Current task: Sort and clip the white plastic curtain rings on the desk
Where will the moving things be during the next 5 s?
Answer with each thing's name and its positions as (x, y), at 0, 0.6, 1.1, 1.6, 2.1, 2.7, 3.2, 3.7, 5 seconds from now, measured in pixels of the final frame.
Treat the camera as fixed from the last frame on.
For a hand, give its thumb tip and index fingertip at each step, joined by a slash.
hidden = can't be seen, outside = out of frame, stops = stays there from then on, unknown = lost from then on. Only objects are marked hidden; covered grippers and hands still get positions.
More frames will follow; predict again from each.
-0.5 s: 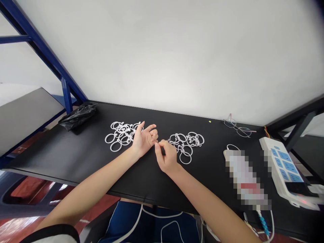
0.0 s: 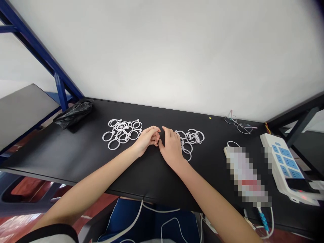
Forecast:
white plastic curtain ring: hidden (178, 134) (169, 132) (165, 130) (159, 133) (157, 131) (156, 135) stops
left hand: (160, 129)/(160, 132) (160, 129)/(159, 134) (160, 129)/(158, 134) (159, 125)/(167, 129) (150, 119)/(163, 121) (157, 125)/(159, 121) (156, 132)/(163, 137) (156, 131)/(164, 129) (159, 123)/(156, 133)
right hand: (163, 139)/(160, 129) (166, 139)/(157, 134) (163, 138)/(153, 138) (158, 141)/(150, 143) (152, 146)/(147, 148) (154, 142)/(151, 145) (154, 142)/(152, 147) (153, 146)/(149, 147) (158, 141)/(153, 139)

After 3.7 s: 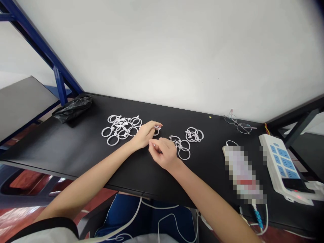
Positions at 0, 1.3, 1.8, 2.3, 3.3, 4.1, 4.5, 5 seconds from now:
white plastic curtain ring: (155, 131) (153, 132) (151, 129) (146, 131) (147, 133) (144, 128) stops
left hand: (156, 128)/(163, 127) (159, 120)/(156, 130) (155, 117)/(156, 129) (142, 117)/(152, 133) (148, 117)/(151, 136) (156, 131)/(148, 130) (156, 134)/(152, 129) (159, 135)/(160, 132)
right hand: (152, 142)/(148, 144) (157, 138)/(153, 136) (158, 135)/(156, 134) (153, 139)/(153, 143) (151, 141)/(153, 150) (146, 148)/(158, 153) (148, 146)/(157, 152) (151, 142)/(157, 151)

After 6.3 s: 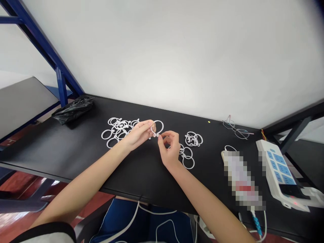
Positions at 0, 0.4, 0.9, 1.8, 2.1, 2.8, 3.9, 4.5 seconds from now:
white plastic curtain ring: (157, 128) (159, 126) (154, 129) (152, 134) (151, 134) stops
left hand: (154, 122)/(149, 131) (155, 124)/(152, 131) (153, 120)/(157, 125) (157, 123)/(157, 139) (153, 120)/(155, 138) (152, 122)/(154, 140) (152, 130)/(153, 139) (149, 129)/(150, 134)
right hand: (160, 137)/(163, 135) (159, 138)/(161, 135) (157, 139)/(157, 139) (156, 142)/(155, 144) (155, 142)/(154, 148) (154, 145)/(154, 152) (155, 142)/(159, 153) (154, 141)/(158, 152)

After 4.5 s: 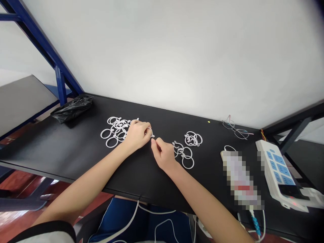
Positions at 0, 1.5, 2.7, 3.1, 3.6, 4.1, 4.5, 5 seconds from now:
white plastic curtain ring: hidden hidden (160, 131) (159, 130) (157, 132) (153, 135) stops
left hand: (148, 129)/(150, 134) (150, 129)/(152, 130) (161, 132)/(162, 131) (158, 129)/(160, 129) (160, 131)/(163, 126) (155, 127)/(155, 135) stops
right hand: (153, 141)/(158, 151) (152, 142)/(157, 147) (159, 141)/(156, 148) (162, 135)/(163, 131) (165, 136)/(162, 134) (158, 139)/(157, 142) (156, 141)/(155, 146) (156, 142)/(156, 147)

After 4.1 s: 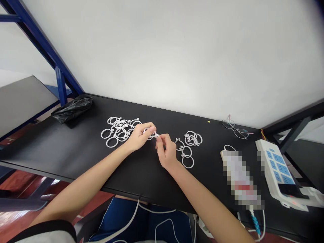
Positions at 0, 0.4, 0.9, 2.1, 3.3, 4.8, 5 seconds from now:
white plastic curtain ring: (179, 145) (179, 145) (179, 145) hidden (166, 131) (159, 131) (159, 132)
left hand: (155, 126)/(155, 135) (153, 125)/(154, 136) (154, 125)/(155, 137) (159, 139)/(155, 134) (163, 140)/(162, 135) (163, 136)/(164, 130) (162, 135)/(163, 132)
right hand: (158, 139)/(157, 142) (155, 141)/(155, 146) (156, 141)/(156, 147) (163, 134)/(163, 137) (168, 135)/(161, 133) (165, 134)/(161, 130) (163, 134)/(160, 132)

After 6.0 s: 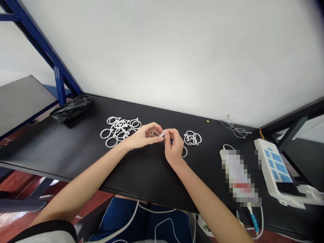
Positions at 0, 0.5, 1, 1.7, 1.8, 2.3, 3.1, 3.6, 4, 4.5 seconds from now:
white plastic curtain ring: (160, 134) (160, 135) (159, 135) (159, 136) (159, 136) (156, 133) (154, 136) (152, 132) (150, 133) hidden
white plastic curtain ring: hidden hidden hidden hidden hidden hidden (178, 143) (174, 140) (172, 137) (166, 131)
left hand: (162, 139)/(162, 133) (163, 139)/(165, 135) (163, 138)/(164, 135) (162, 140)/(165, 136) (162, 139)/(165, 136) (163, 133)/(162, 138) (155, 132)/(155, 142) (159, 134)/(155, 132) (156, 137)/(152, 132) (157, 132)/(157, 125)
right hand: (167, 133)/(164, 134) (166, 133)/(164, 134) (166, 133)/(163, 134) (165, 133)/(163, 136) (165, 132)/(163, 136) (165, 131)/(162, 135) (161, 135)/(159, 143) (166, 133)/(169, 140) (170, 140)/(166, 137) (167, 135)/(164, 133)

